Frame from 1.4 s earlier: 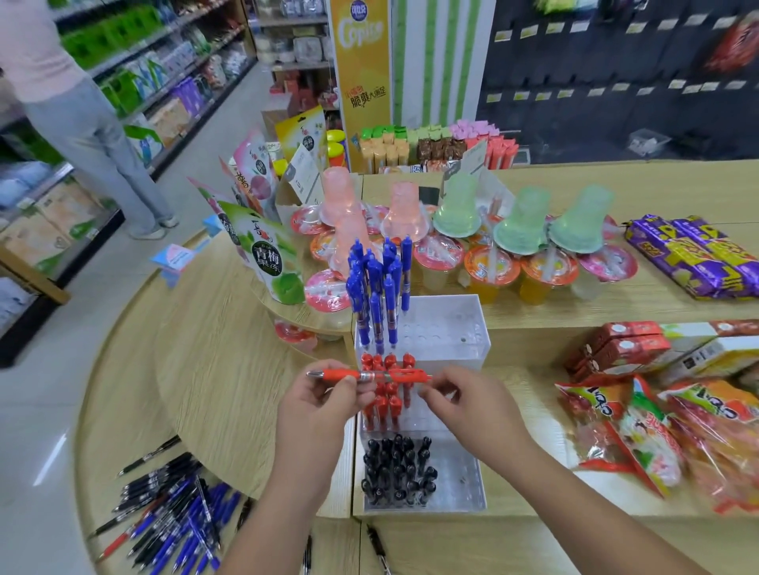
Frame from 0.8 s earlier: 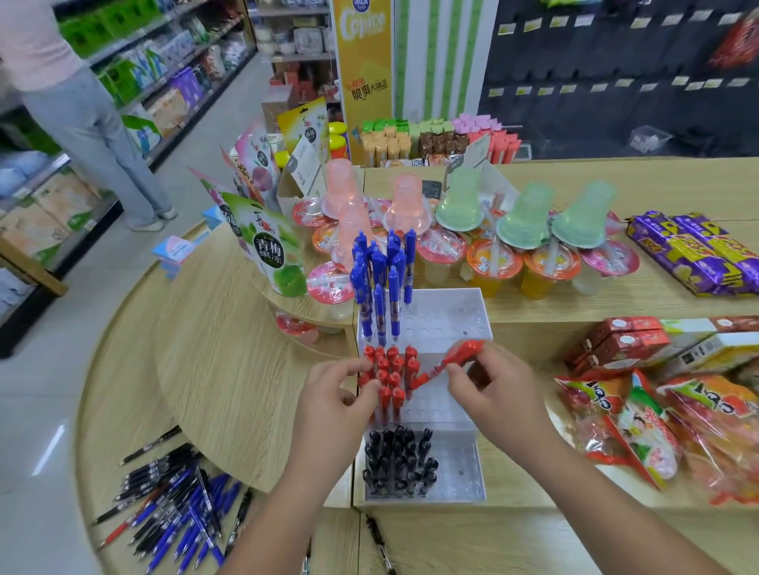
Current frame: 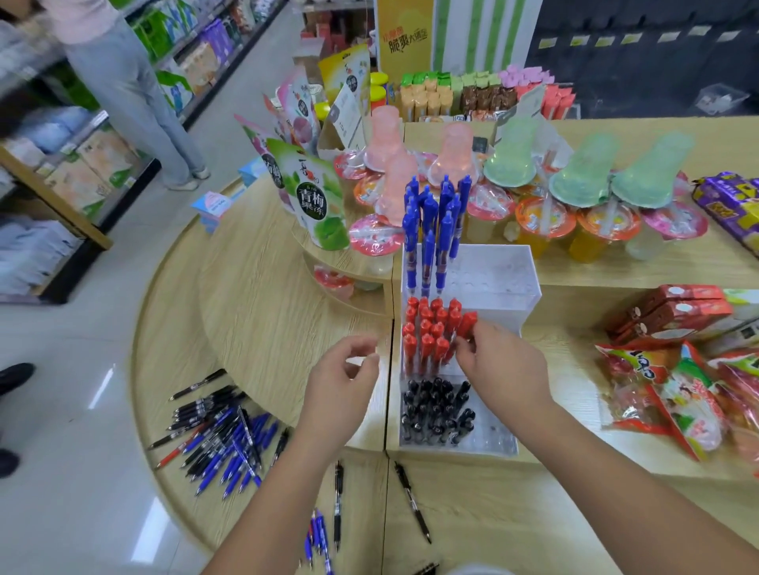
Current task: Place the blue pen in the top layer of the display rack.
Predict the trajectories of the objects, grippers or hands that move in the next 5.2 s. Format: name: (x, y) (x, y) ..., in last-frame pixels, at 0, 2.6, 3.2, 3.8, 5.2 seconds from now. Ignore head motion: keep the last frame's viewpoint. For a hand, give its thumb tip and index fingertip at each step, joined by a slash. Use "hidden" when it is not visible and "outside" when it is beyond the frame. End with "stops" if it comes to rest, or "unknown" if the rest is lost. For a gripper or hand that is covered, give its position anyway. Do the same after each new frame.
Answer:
black pen: (338, 505) (492, 407) (491, 391) (485, 397) (471, 407)
black pen: (413, 502) (513, 388) (481, 384) (479, 384) (469, 385)
left hand: (373, 355)/(381, 340) (490, 419)/(498, 403) (495, 408)/(494, 393) (490, 406)/(495, 397) unknown
right hand: (457, 333)/(474, 346) (513, 397)/(511, 389) (484, 389)/(475, 391) (485, 389)/(481, 397) (484, 392)/(479, 385)

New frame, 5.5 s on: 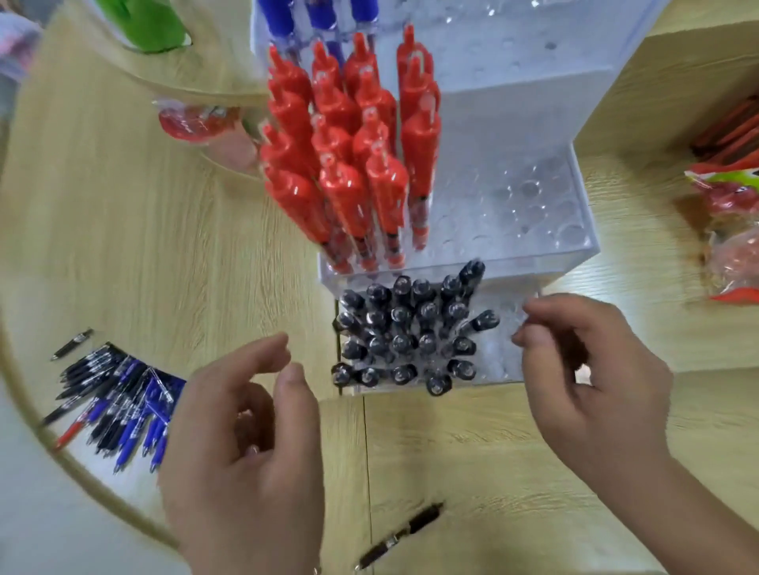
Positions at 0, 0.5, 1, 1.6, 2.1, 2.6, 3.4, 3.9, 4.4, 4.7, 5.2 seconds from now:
black pen: (400, 536) (380, 550) (353, 505) (439, 512) (635, 441) (576, 346) (491, 339) stops
black pen: (238, 484) (238, 484) (236, 481) (248, 464) (371, 440) (514, 412) (536, 368) (543, 380) (569, 384) (520, 378) (489, 367)
left hand: (313, 373)/(322, 349) (266, 504)/(257, 500) (240, 476)/(233, 481) (277, 477)/(267, 464) unknown
right hand: (536, 331)/(528, 306) (416, 558)/(398, 535) (365, 515)/(369, 508) (439, 536)/(429, 511) (624, 390)/(628, 395) (541, 366)/(542, 334) (493, 356)/(498, 362) (541, 380)/(521, 360) (526, 385)/(516, 370) (497, 384)/(493, 371) (478, 376)/(491, 372)

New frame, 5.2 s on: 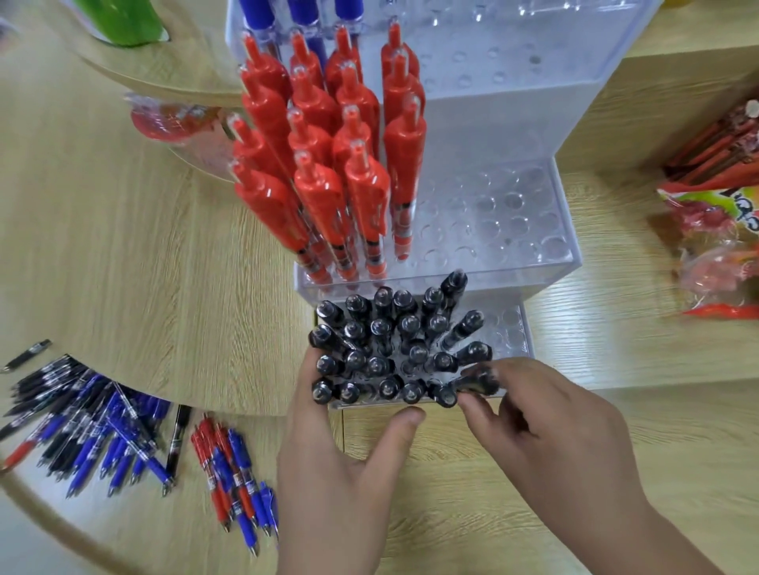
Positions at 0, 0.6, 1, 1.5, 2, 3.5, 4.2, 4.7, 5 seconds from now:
blue pen: (235, 500) (235, 500) (235, 500) (235, 500) (227, 460) hidden hidden hidden outside
blue pen: (269, 507) (269, 507) (251, 536) (235, 561) (269, 516) hidden hidden hidden hidden
left hand: (434, 414)/(340, 343) (394, 410)/(366, 361) (294, 481)/(246, 435) (230, 490)/(214, 505) (230, 469)/(229, 485) unknown
right hand: (460, 392)/(473, 388) (462, 395)/(471, 378) (387, 515)/(381, 506) (245, 524)/(273, 501) (290, 474)/(295, 481) unknown

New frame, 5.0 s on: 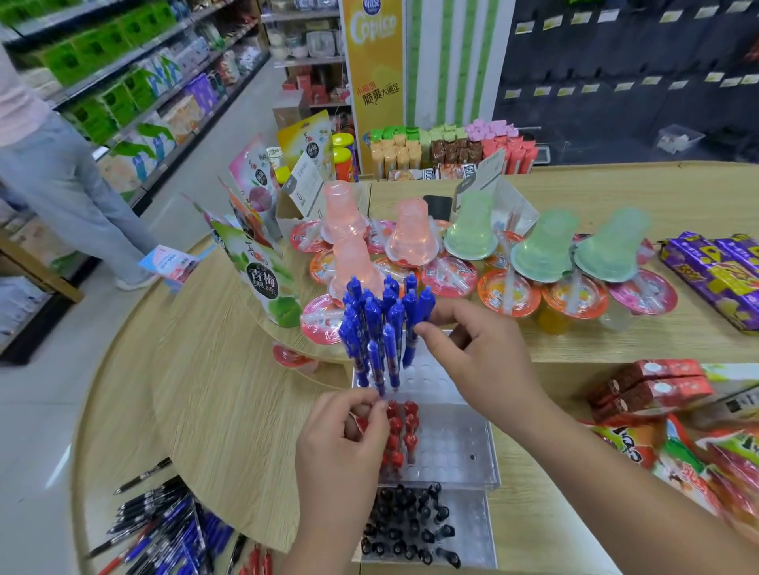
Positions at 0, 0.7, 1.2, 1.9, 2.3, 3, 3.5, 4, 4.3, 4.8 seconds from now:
red pen: outside outside outside outside outside (408, 461) stops
red pen: outside outside outside outside outside (461, 433) (447, 414) (433, 413) (415, 400) (442, 409)
left hand: (382, 405)/(386, 395) (357, 416)/(361, 407) outside outside outside (415, 469)/(421, 461) (438, 487)/(433, 476) (433, 483)/(423, 488) (427, 478)/(414, 486) (417, 478)/(411, 483)
right hand: (420, 328)/(422, 326) (430, 350)/(435, 329) outside outside outside (461, 442)/(460, 434) (444, 422)/(446, 418) (432, 422)/(433, 414) (426, 424)/(426, 420) (427, 425)/(435, 429)

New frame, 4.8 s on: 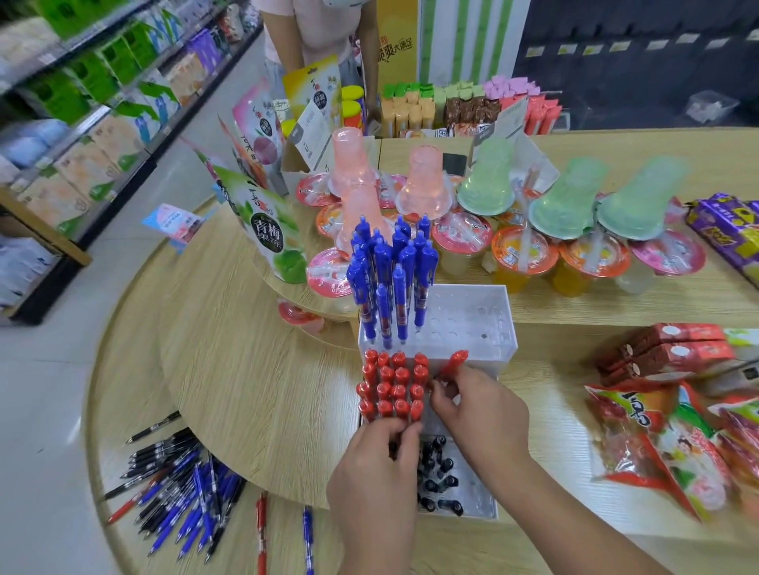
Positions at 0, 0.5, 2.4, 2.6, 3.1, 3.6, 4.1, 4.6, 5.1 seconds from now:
red pen: (449, 366) (432, 370) stops
red pen: (261, 533) (261, 533) (383, 381) (408, 357) (394, 338) (406, 322) (467, 354) (445, 368) (435, 379)
blue pen: (308, 541) (308, 541) (516, 390) (467, 301) (429, 295) (421, 301) stops
left hand: (422, 429)/(416, 433) (408, 431)/(402, 435) (417, 401)/(399, 392) (415, 370)/(428, 360) (400, 346)/(409, 330) (410, 329)/(424, 316) (427, 358)/(442, 343) (394, 396)/(394, 372) (394, 402)/(393, 372)
right hand: (434, 381)/(441, 385) (429, 384)/(439, 380) (509, 395)/(517, 388) (467, 306)/(465, 310) (431, 292)/(421, 288) (431, 305)/(434, 295) (464, 370)/(462, 363) (442, 385)/(441, 376) (430, 390)/(432, 385)

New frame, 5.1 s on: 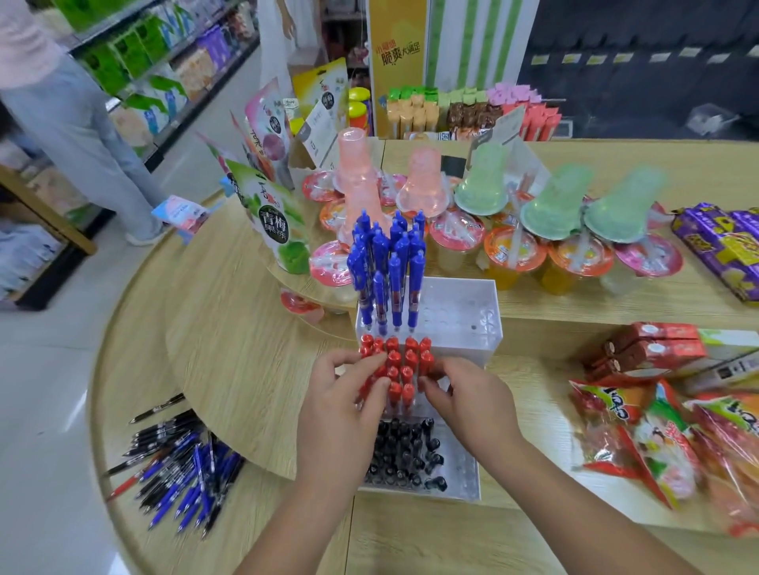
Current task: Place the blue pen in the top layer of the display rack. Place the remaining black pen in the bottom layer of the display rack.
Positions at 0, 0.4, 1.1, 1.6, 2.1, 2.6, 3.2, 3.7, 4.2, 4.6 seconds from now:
bunch of black, blue and red pens: (180, 465) (180, 465) (180, 465) (180, 465) (180, 465) (178, 455) (194, 464) (206, 447) (198, 436) (188, 435)
left hand: (386, 381)/(387, 353) (354, 418)/(340, 381) outside outside (22, 476)/(27, 455) (144, 453)/(157, 392) (168, 448)/(170, 403) (179, 433)/(178, 423) (173, 422)/(172, 425) (162, 426)/(161, 433)
right hand: (421, 374)/(423, 370) (411, 416)/(413, 417) outside outside (128, 483)/(132, 478) (177, 475)/(235, 471) (171, 456)/(207, 483) (175, 442)/(185, 438) (168, 426)/(166, 423) (156, 431)/(153, 420)

